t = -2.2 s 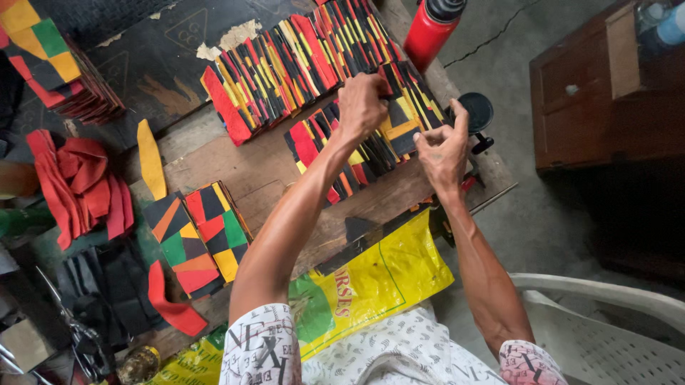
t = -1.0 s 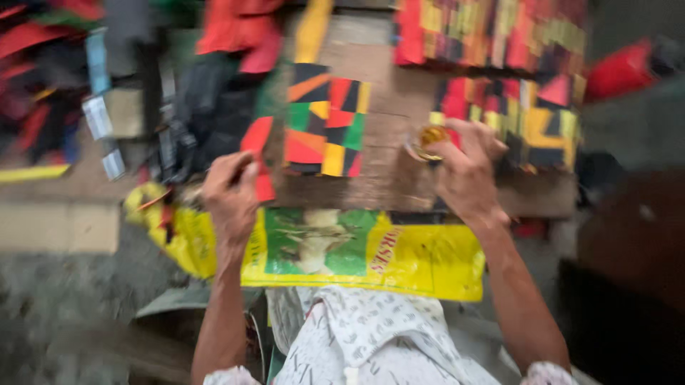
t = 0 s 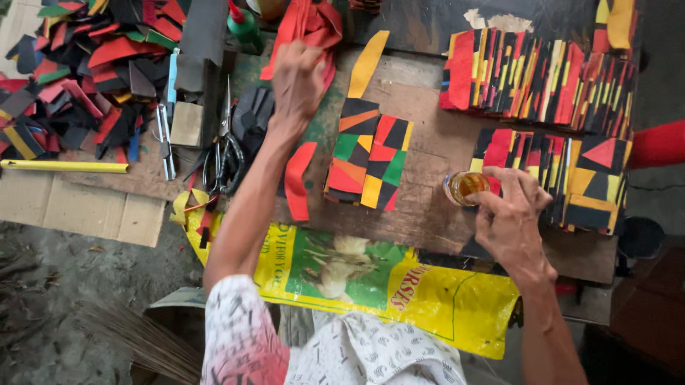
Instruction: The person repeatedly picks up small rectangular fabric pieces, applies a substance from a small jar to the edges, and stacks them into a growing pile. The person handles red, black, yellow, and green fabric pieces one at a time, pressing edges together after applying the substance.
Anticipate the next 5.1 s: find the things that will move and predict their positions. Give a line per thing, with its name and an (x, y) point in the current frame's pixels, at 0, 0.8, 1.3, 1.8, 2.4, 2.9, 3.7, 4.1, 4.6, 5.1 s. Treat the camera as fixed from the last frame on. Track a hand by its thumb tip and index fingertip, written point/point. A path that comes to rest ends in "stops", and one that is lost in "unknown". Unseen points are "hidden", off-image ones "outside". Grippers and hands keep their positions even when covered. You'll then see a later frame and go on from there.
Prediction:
red fabric strip: (319, 41) (368, 67) (420, 159) (417, 175) (433, 220) (433, 219) (429, 211) (433, 218) (438, 220) (425, 193)
left hand: (323, 62)/(321, 55) (362, 73)/(360, 75) (410, 166)/(410, 157) (416, 170)/(401, 148) (434, 227)/(443, 181) (434, 225)/(443, 180) (428, 218)/(437, 171) (429, 226)/(443, 177) (433, 228)/(446, 180) (425, 197)/(425, 154)
right hand: (483, 211)/(470, 200) (470, 204)/(486, 178) (421, 200)/(458, 153) (423, 219)/(458, 179) (460, 205)/(474, 176) (460, 212)/(461, 186) (462, 213)/(450, 200) (470, 201)/(463, 186) (475, 202)/(474, 169) (450, 218)/(446, 209)

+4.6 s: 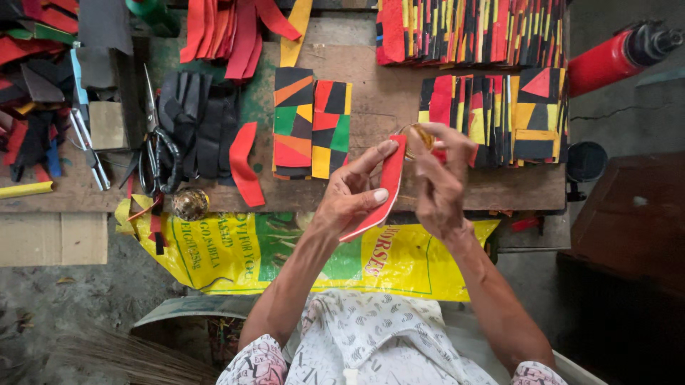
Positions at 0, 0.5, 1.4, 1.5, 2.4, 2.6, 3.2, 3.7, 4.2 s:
red fabric strip: (389, 186) (373, 162) (367, 155) (369, 156) (389, 172) (384, 167) (383, 163) (381, 162) (376, 139)
left hand: (384, 195)/(391, 144) (373, 166)/(367, 122) (367, 181)/(364, 132) (368, 183)/(365, 132) (383, 208)/(387, 148) (381, 200)/(381, 139) (380, 198)/(380, 136) (379, 193)/(377, 134) (379, 180)/(368, 119)
right hand: (421, 162)/(413, 127) (400, 182)/(393, 173) (443, 158)/(422, 149) (444, 163)/(421, 155) (414, 167)/(410, 129) (411, 178)/(399, 150) (414, 174)/(397, 152) (409, 183)/(393, 170) (398, 193)/(394, 147)

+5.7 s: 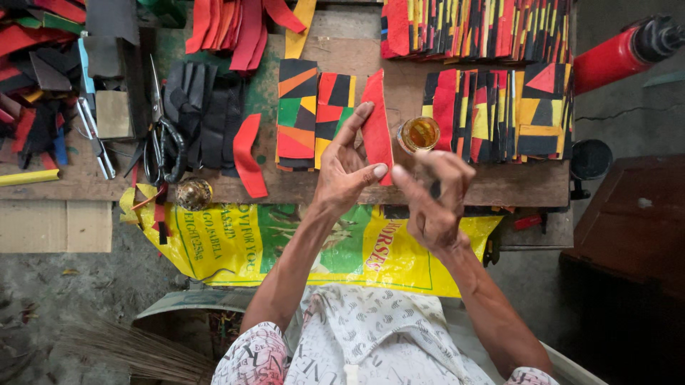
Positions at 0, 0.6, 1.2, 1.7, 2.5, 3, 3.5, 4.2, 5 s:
red fabric strip: (376, 128) (392, 150) (398, 147) (388, 123) (490, 128) (586, 126) (586, 130) (580, 121) (567, 103)
left hand: (384, 170)/(367, 106) (388, 195)/(387, 127) (397, 190)/(394, 122) (406, 164)/(376, 100) (470, 128)/(477, 119) (577, 102)/(586, 94) (576, 109)/(584, 96) (563, 144)/(574, 108) (404, 147)/(404, 122)
right hand: (413, 186)/(396, 176) (421, 161)/(406, 138) (430, 176)/(412, 161) (453, 186)/(435, 179) (489, 188)/(537, 170) (577, 168)/(625, 171) (580, 168)/(623, 173) (593, 153)/(671, 133) (569, 123)/(594, 66)

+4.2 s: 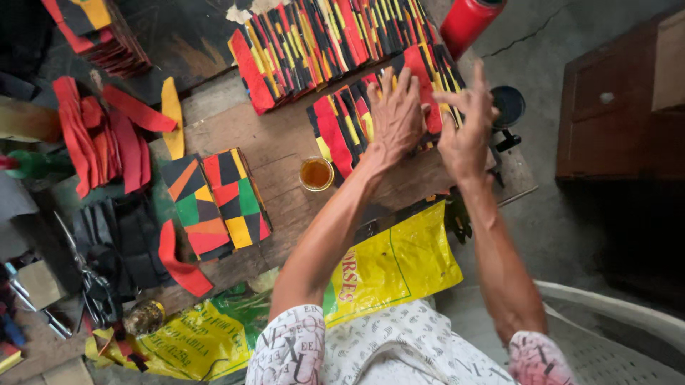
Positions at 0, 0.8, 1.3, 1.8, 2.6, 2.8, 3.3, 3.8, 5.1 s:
red fabric strip: (423, 86) (387, 89) stops
red, green, yellow and black patchwork piece: (236, 199) (236, 199) (234, 190) (235, 190) (278, 228) (291, 233) (303, 237) (302, 236) (288, 214)
left hand: (427, 109)/(413, 76) (270, 205)/(253, 188) (249, 243)/(240, 232) (243, 250)/(238, 240) (228, 212)/(223, 206) (259, 233)/(249, 209) (284, 245)/(260, 208) (282, 244)/(258, 206) (264, 222)/(244, 192)
right hand: (445, 110)/(480, 69) (416, 91)/(398, 39) (336, 178)/(306, 176) (331, 173)/(306, 176) (329, 177)/(306, 182) (310, 179)/(289, 185) (289, 218)/(274, 197) (295, 230)/(276, 205) (302, 245)/(283, 251)

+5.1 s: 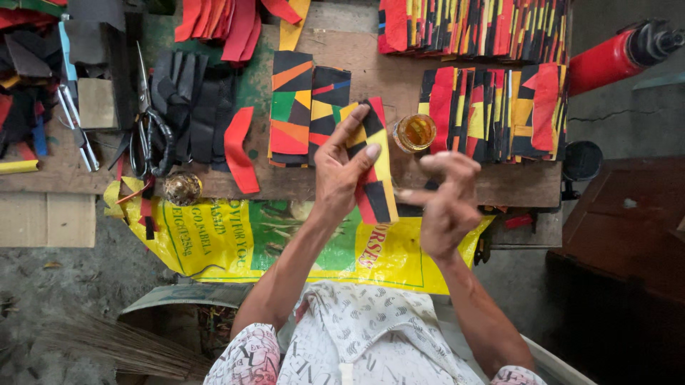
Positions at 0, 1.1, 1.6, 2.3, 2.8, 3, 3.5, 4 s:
red, green, yellow and black patchwork piece: (369, 160) (358, 121) (357, 120) (369, 140) (354, 158) (377, 161) (390, 137) (536, 95)
left hand: (378, 151)/(367, 115) (381, 150)/(354, 94) (380, 152)/(348, 93) (374, 156)/(368, 111) (358, 149)/(364, 156) (379, 152)/(396, 154) (388, 120)/(419, 130) (519, 83)/(520, 66)
right hand: (432, 190)/(407, 185) (404, 188)/(395, 158) (398, 191)/(396, 166) (431, 184)/(418, 162) (455, 153)/(485, 110) (450, 149)/(489, 102) (478, 154)/(530, 119) (539, 161)/(625, 146)

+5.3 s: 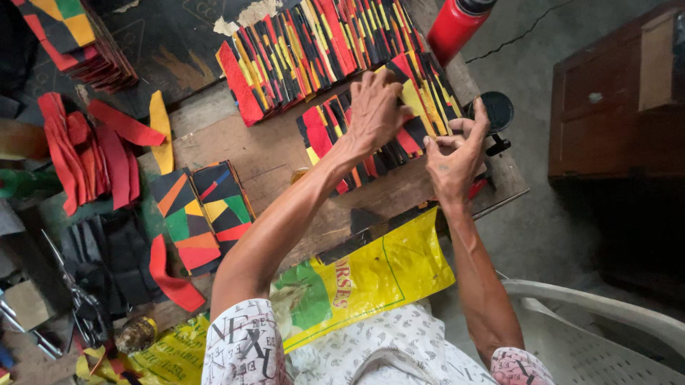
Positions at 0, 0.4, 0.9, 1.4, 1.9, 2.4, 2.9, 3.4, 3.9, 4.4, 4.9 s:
red, green, yellow and black patchwork piece: (406, 109) (415, 105) (360, 111) stops
black fabric strip: hidden hidden hidden hidden hidden (39, 305) (168, 260) (213, 239) (254, 253) (259, 271) (263, 271)
curved red fabric strip: (167, 279) (167, 279) (167, 279) (171, 263) (170, 282) stops
left hand: (407, 109)/(400, 86) (420, 106)/(400, 89) (115, 277)/(102, 271) (148, 290)/(112, 294) (90, 322)/(52, 329) (34, 299)/(30, 303) (146, 258)/(137, 265) (189, 232)/(184, 222) (266, 271)/(255, 267) (268, 285)/(255, 252) (274, 282)/(252, 246)
right hand: (427, 138)/(478, 96) (426, 106)/(441, 75) (309, 186)/(290, 190) (296, 201)/(278, 205) (303, 198)/(289, 205) (293, 219)/(277, 210) (282, 215)/(269, 209) (243, 268)/(236, 203) (264, 237)/(258, 183) (306, 202)/(275, 198) (306, 199)/(285, 204)

